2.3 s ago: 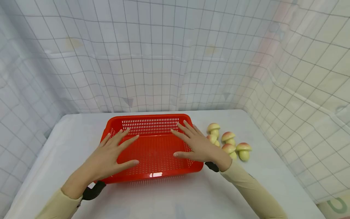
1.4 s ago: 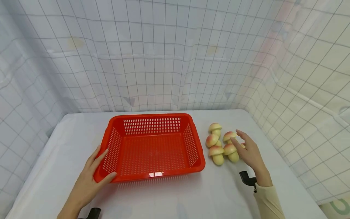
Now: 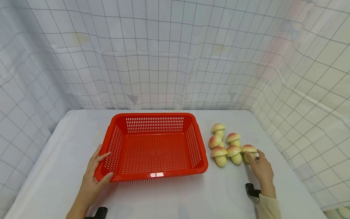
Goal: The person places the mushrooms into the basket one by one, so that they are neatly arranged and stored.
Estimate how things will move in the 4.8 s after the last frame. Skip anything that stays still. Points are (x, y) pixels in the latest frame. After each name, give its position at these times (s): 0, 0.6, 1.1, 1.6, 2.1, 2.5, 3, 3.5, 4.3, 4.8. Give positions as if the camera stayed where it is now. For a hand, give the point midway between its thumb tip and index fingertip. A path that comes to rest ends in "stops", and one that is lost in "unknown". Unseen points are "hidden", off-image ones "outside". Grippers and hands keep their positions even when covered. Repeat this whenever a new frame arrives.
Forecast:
cream toy mushroom with pink cap: (249, 152) (248, 152) (247, 152) (247, 151) (250, 147) (247, 141) (234, 136) (216, 133) (190, 128) (177, 126)
right hand: (247, 151) (245, 148) (243, 148) (241, 147) (244, 143) (241, 139) (228, 134) (209, 132) (182, 129) (169, 127)

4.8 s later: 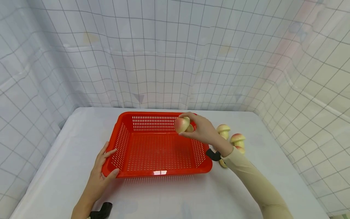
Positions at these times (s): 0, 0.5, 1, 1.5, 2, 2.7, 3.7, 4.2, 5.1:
cream toy mushroom with pink cap: (183, 125) (171, 125) (161, 126) (152, 131) (142, 132) (140, 136) stops
right hand: (174, 126) (162, 126) (153, 128) (143, 132) (135, 133) (132, 135) (132, 135) (135, 133) (160, 121)

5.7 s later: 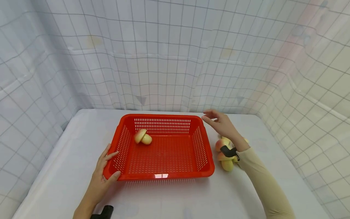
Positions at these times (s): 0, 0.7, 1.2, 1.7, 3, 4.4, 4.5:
right hand: (197, 116) (224, 128) (231, 139) (234, 149) (234, 155) stops

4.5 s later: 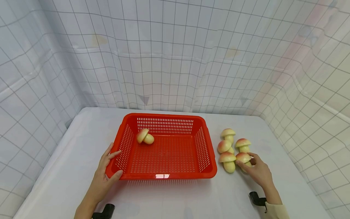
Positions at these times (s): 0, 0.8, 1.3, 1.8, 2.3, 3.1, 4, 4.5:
cream toy mushroom with pink cap: (244, 161) (247, 156) (247, 151) (240, 147) (229, 144) (207, 136) (187, 128) (176, 128)
right hand: (237, 157) (241, 154) (241, 149) (233, 145) (221, 143) (198, 136) (179, 128) (168, 129)

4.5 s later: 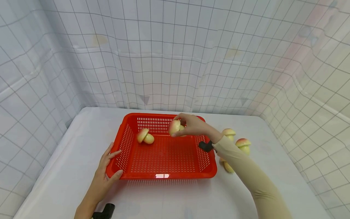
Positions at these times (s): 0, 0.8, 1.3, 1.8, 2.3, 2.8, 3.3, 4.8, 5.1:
cream toy mushroom with pink cap: (176, 128) (168, 132) (167, 136) stops
right hand: (168, 129) (159, 132) (158, 136) (157, 138) (157, 138) (157, 137) (158, 136) (213, 129) (223, 137)

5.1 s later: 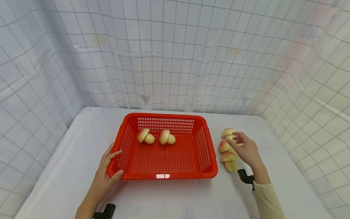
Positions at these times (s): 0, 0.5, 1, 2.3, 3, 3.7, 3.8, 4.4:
cream toy mushroom with pink cap: (230, 161) (230, 161) (230, 161) (229, 161) (229, 161) (231, 160) (231, 159) (232, 154)
right hand: (224, 137) (228, 151) (226, 153) (223, 156) (223, 157) (224, 155) (224, 155) (225, 151)

